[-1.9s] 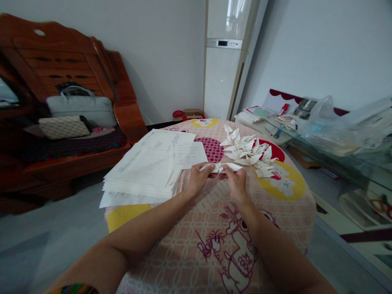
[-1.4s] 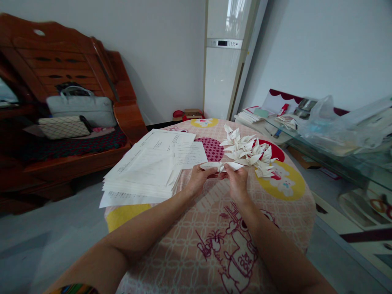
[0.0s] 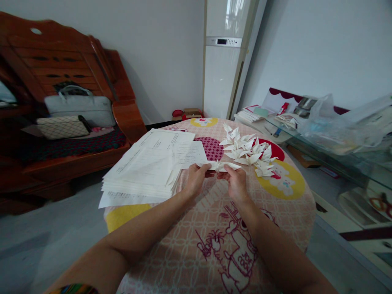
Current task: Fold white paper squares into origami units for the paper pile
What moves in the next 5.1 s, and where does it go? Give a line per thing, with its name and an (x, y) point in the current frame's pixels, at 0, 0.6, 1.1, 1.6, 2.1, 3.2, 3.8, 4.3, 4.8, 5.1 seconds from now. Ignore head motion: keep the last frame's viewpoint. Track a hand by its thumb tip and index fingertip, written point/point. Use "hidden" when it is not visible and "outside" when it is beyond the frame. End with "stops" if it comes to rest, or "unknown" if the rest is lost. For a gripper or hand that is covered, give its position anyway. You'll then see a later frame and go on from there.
right hand: (225, 165)/(223, 167) (225, 165)/(223, 167) (227, 162)/(225, 167) (229, 162)/(227, 167) (235, 158)/(230, 165) (241, 160)/(230, 170) (233, 160)/(230, 170) (228, 165)/(228, 172) (232, 160)/(228, 169) (222, 167)/(222, 175)

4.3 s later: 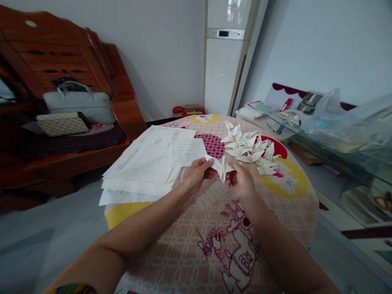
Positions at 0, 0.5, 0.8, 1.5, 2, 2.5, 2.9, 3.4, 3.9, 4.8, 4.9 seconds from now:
white origami paper crane: (222, 167) (222, 164) (220, 165) (219, 166) (220, 165) (220, 165) (220, 165) (220, 165) (222, 163) (226, 161) (228, 160)
left hand: (217, 159)/(213, 166) (215, 165)/(215, 165) (214, 166)/(214, 165) (212, 165)/(207, 167) (214, 164)/(209, 168) (216, 164)/(212, 165) stops
right hand: (229, 163)/(229, 170) (233, 158)/(229, 167) (224, 165)/(223, 173) (226, 167)/(226, 171) (228, 167)/(226, 168) (226, 168)/(224, 168) (226, 168)/(225, 169) (222, 170)/(222, 168) stops

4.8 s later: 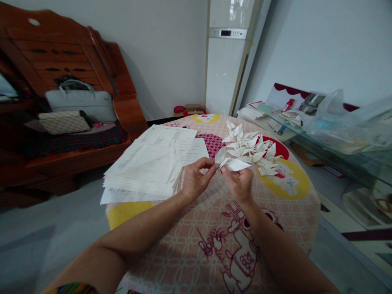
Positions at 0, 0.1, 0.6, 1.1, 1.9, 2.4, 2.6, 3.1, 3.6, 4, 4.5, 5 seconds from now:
white origami paper crane: (228, 162) (229, 160) (229, 159) (229, 159) (228, 162) (224, 165) (226, 163) (227, 162) (221, 163) stops
right hand: (223, 168)/(222, 166) (225, 168)/(224, 166) (227, 165)/(226, 168) (226, 167)/(225, 169) (230, 167)/(228, 171) (230, 170)/(224, 169) (230, 168)/(225, 170) (228, 167)/(228, 170) (228, 168)/(225, 175) (227, 169)/(222, 173) (226, 169)/(222, 168) (225, 168)/(222, 166)

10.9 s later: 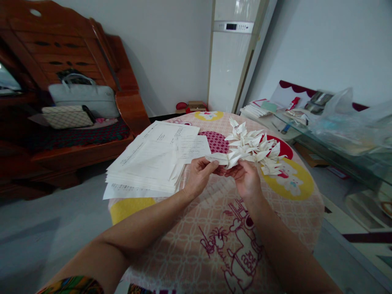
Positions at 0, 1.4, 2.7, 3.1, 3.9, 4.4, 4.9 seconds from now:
left hand: (220, 161)/(221, 167) (225, 170)/(226, 163) (229, 171)/(227, 163) (227, 167)/(227, 163) (224, 163)/(224, 161) (221, 161)/(223, 160) (220, 161)/(220, 158)
right hand: (238, 159)/(233, 163) (242, 159)/(236, 167) (238, 160)/(236, 164) (238, 160)/(235, 164) (238, 159)/(235, 165) (235, 160)/(233, 164) (229, 166)/(228, 167)

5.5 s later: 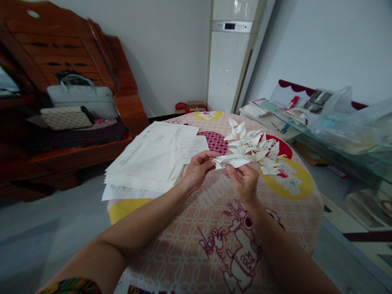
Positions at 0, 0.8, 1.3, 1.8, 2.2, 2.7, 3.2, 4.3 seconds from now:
white origami paper crane: (228, 161) (227, 161) (225, 162) (222, 162) (220, 163) (221, 165) (222, 163) (219, 157)
left hand: (218, 161)/(219, 156) (220, 168)/(222, 155) (222, 167)/(220, 162) (213, 164)/(213, 166) (217, 165)/(215, 168) (218, 167)/(219, 170) (217, 163)/(216, 167) (218, 154)/(222, 164)
right hand: (227, 167)/(226, 167) (229, 167)/(225, 167) (229, 166)/(226, 173) (231, 165)/(225, 169) (228, 169)/(221, 166) (227, 168)/(224, 170) (231, 167)/(227, 166) (228, 166)/(227, 158)

